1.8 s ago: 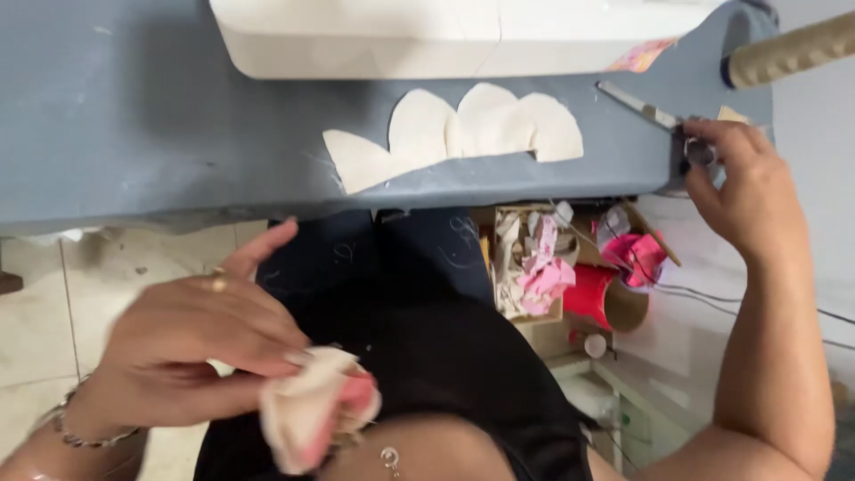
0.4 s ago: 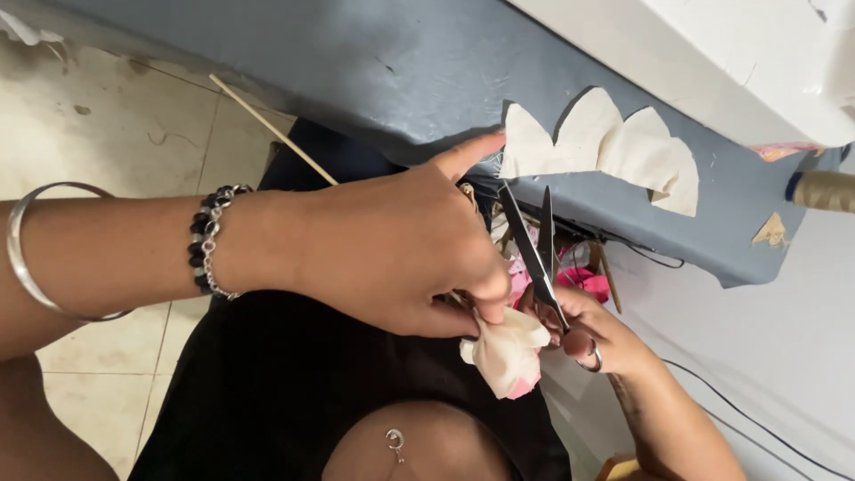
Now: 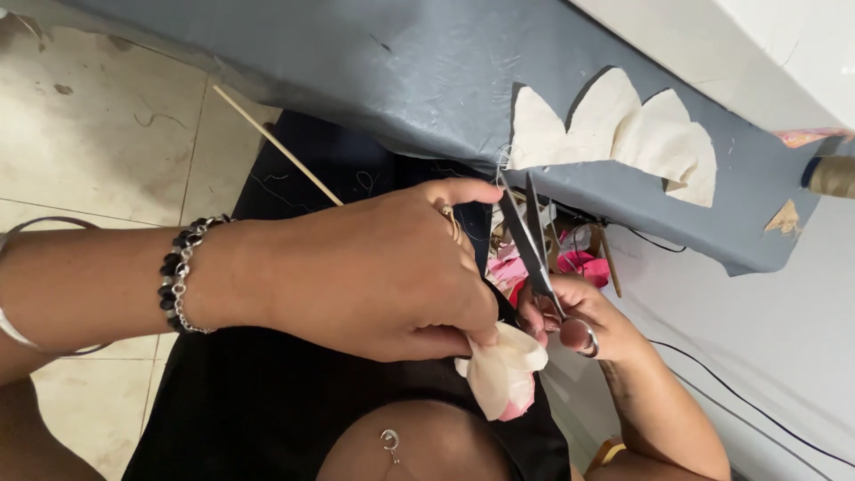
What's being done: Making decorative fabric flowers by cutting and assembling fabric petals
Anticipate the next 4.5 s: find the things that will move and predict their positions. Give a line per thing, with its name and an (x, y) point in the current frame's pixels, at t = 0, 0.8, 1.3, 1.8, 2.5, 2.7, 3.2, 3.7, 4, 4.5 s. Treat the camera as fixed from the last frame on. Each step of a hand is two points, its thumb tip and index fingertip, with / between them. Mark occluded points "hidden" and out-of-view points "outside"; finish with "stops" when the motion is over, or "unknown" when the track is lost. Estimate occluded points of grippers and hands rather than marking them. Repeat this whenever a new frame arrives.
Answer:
pink and cream fabric flower on a wooden stick: (502, 371) (508, 359) (529, 374) (537, 378) (526, 365) (519, 366) (519, 339) (522, 310) (530, 311) (532, 319)
metal scissors: (541, 274) (551, 276) (544, 267) (543, 264) (525, 271) (522, 266) (515, 266) (502, 259) stops
left hand: (470, 343)/(447, 353) (485, 321)/(443, 320) (498, 322)/(438, 328) (507, 350)/(496, 357) (500, 335)/(491, 344) (488, 342)/(489, 346) (485, 319)/(495, 318) (490, 290)/(489, 289) (497, 296)/(495, 286) (495, 302)/(513, 291)
right hand: (569, 337)/(540, 330) (631, 314)/(572, 343) (576, 296)/(551, 323) (625, 295)/(568, 319) (518, 314)/(536, 323) (551, 320)/(530, 312) (538, 321)/(534, 321) (527, 330)/(490, 293) (518, 317)/(489, 300) (492, 318)/(492, 319)

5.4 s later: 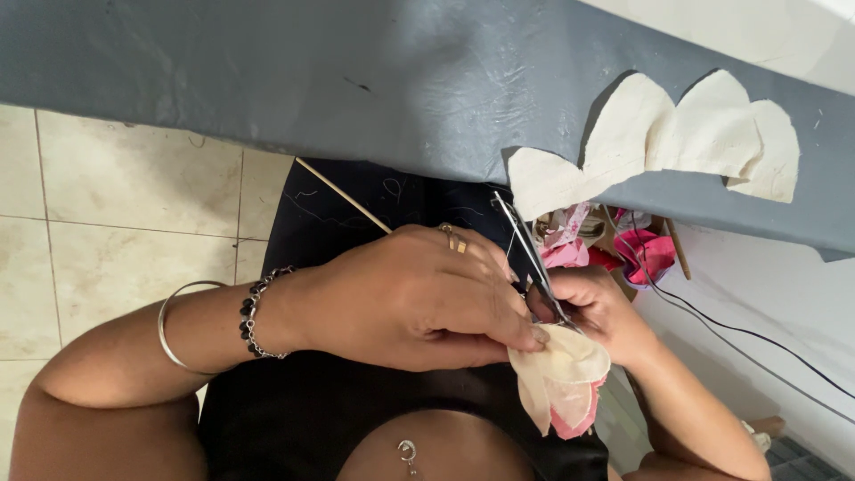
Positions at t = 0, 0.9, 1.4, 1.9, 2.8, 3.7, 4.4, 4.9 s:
pink and cream fabric flower on a wooden stick: (561, 378) (414, 382) (458, 330) (480, 284) (570, 298) (584, 326) (565, 289) (561, 271)
metal scissors: (536, 265) (771, 255) outside outside stops
cream scalloped fabric petal strip: (652, 139) (652, 139) (652, 139) (534, 180) (546, 212) (553, 259) (614, 239) (614, 220)
left hand: (517, 354)/(536, 343) (379, 367)/(390, 336) (462, 360)/(440, 315) (445, 327)/(432, 284) (522, 307)/(526, 267) (527, 314)/(530, 295) (500, 290)/(500, 252) (506, 284)/(499, 218)
right hand: (531, 320)/(560, 325) (792, 310)/(807, 269) outside (578, 210)/(582, 202) (636, 265)/(567, 259) (625, 323)/(555, 311) (792, 404)/(530, 256) (830, 435)/(552, 238)

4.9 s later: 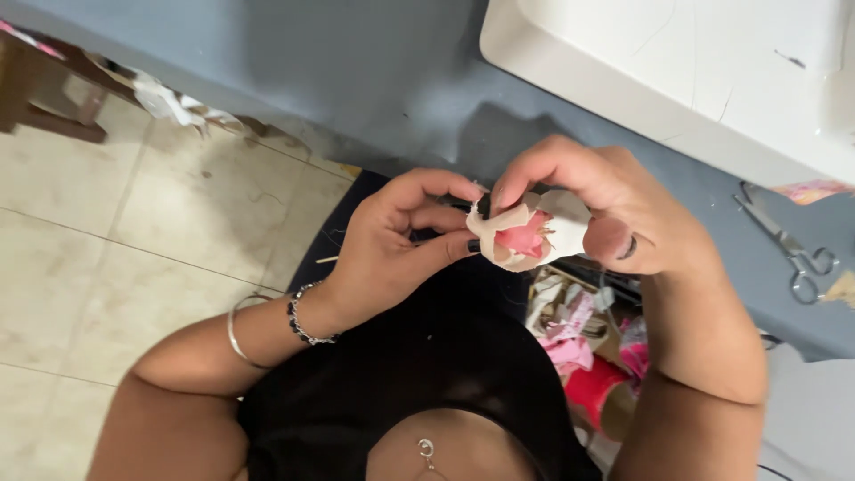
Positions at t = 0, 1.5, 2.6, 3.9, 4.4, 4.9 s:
pink and cream fabric flower on a wooden stick: (514, 235) (441, 253) (488, 247) (483, 194) (496, 188) (498, 194)
cream scalloped fabric petal strip: (561, 220) (465, 223) (455, 210) (472, 256) (485, 256) (472, 260)
left hand: (475, 240)/(474, 193) (447, 255)/(425, 247) (454, 249)/(450, 240) (458, 221)/(454, 210) (464, 221)/(458, 217) (467, 224)/(467, 217)
right hand: (620, 242)/(504, 197) (501, 232)/(495, 218) (449, 253)/(495, 225) (487, 259)/(500, 241) (484, 243)/(493, 227) (486, 234)/(504, 215)

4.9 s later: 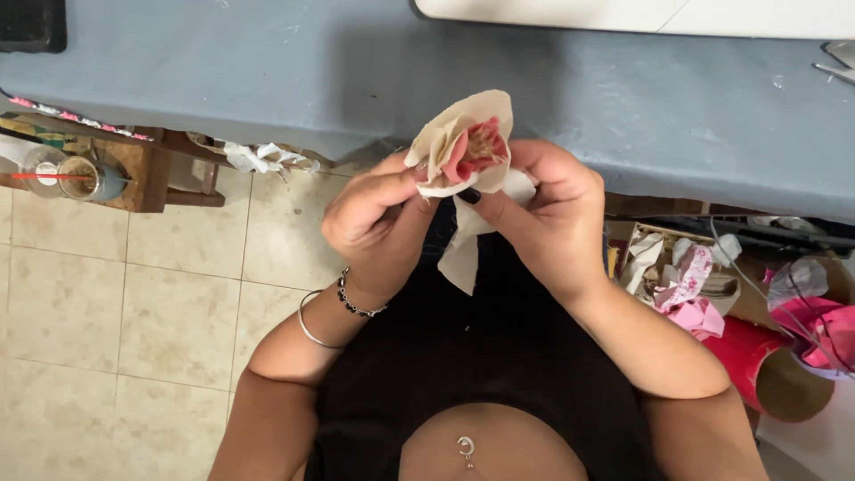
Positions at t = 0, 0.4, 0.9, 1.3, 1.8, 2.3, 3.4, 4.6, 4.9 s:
pink and cream fabric flower on a wooden stick: (465, 146) (476, 159) (486, 165) (490, 174) (477, 225) (474, 219) (447, 242) (459, 248) (466, 246)
cream scalloped fabric petal strip: (478, 220) (510, 204) (469, 232) (477, 233) (510, 228) (514, 236) (484, 221) (503, 231) (505, 225)
left hand: (438, 181)/(430, 173) (445, 185)/(442, 184) (425, 208)/(442, 200) (449, 204)/(442, 185) (456, 247)/(440, 230) (456, 241)/(451, 199) (424, 248)/(420, 218) (451, 242)/(433, 230) (453, 239)/(436, 236)
right hand: (472, 189)/(483, 166) (459, 194)/(486, 170) (473, 195)/(498, 181) (473, 215)/(501, 184) (466, 241)/(492, 214) (472, 235)/(486, 217) (502, 216)/(467, 180) (506, 223)/(494, 211) (505, 223)/(486, 222)

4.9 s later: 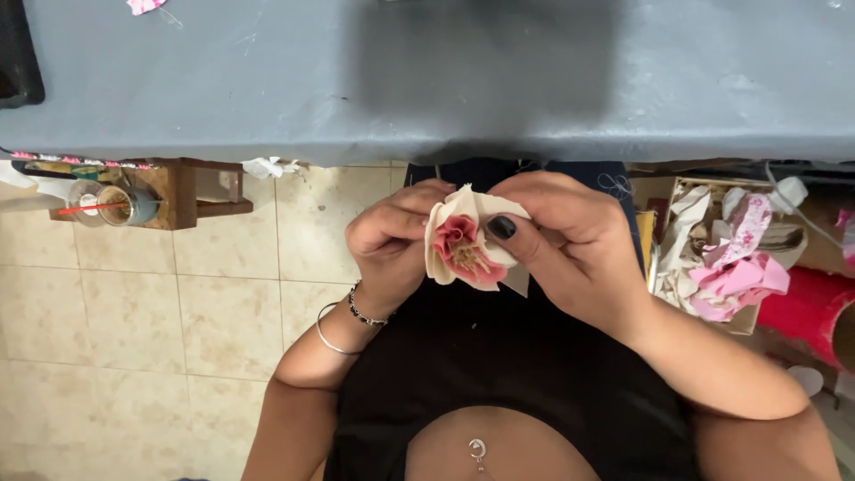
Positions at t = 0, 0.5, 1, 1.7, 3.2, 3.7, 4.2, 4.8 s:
pink and cream fabric flower on a wooden stick: (464, 243) (473, 237) (477, 238) (456, 191) (498, 226) (501, 248) (514, 252) (490, 243)
cream scalloped fabric petal strip: (501, 218) (507, 224) (520, 225) (529, 247) (487, 279) (509, 291) (514, 290) (535, 260)
left hand: (449, 237)/(431, 236) (451, 245)/(431, 240) (455, 254)/(439, 243) (435, 227)/(411, 221) (473, 247)/(465, 245) (469, 259)/(464, 238) (472, 252)/(488, 224) (449, 252)/(461, 222)
right hand: (495, 219)/(478, 218) (522, 242)/(502, 189) (510, 244)/(510, 229) (496, 233)/(506, 219) (482, 243)/(506, 209) (484, 263)/(503, 231) (495, 260)/(493, 216) (492, 270)/(512, 183)

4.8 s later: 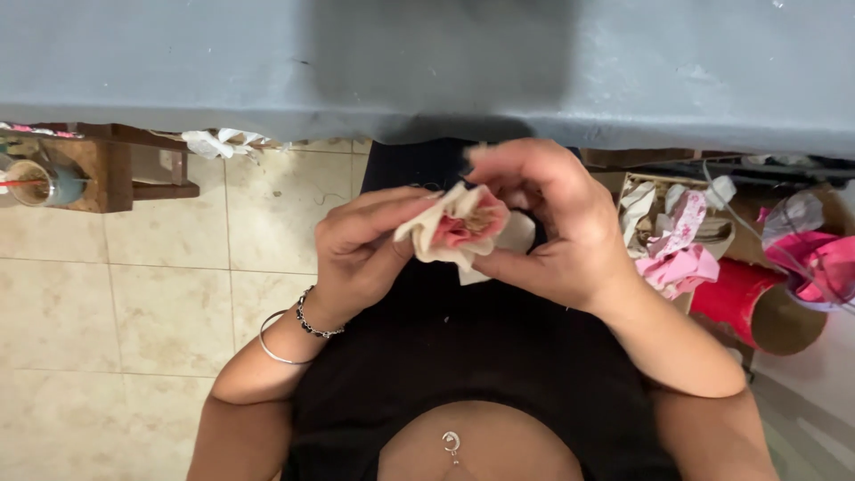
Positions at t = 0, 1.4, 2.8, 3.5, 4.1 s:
pink and cream fabric flower on a wooden stick: (460, 223) (448, 213) (469, 272) (488, 358) (494, 365)
cream scalloped fabric petal strip: (505, 240) (491, 208) (478, 247) (491, 330) (494, 335)
left hand: (417, 232)/(430, 202) (416, 219)/(422, 204) (434, 275)/(454, 251) (452, 345)/(488, 336) (461, 346)/(496, 342)
right hand: (461, 251)/(484, 160) (445, 225)/(466, 179) (473, 282)/(498, 258) (503, 338)/(521, 328) (515, 349)/(497, 316)

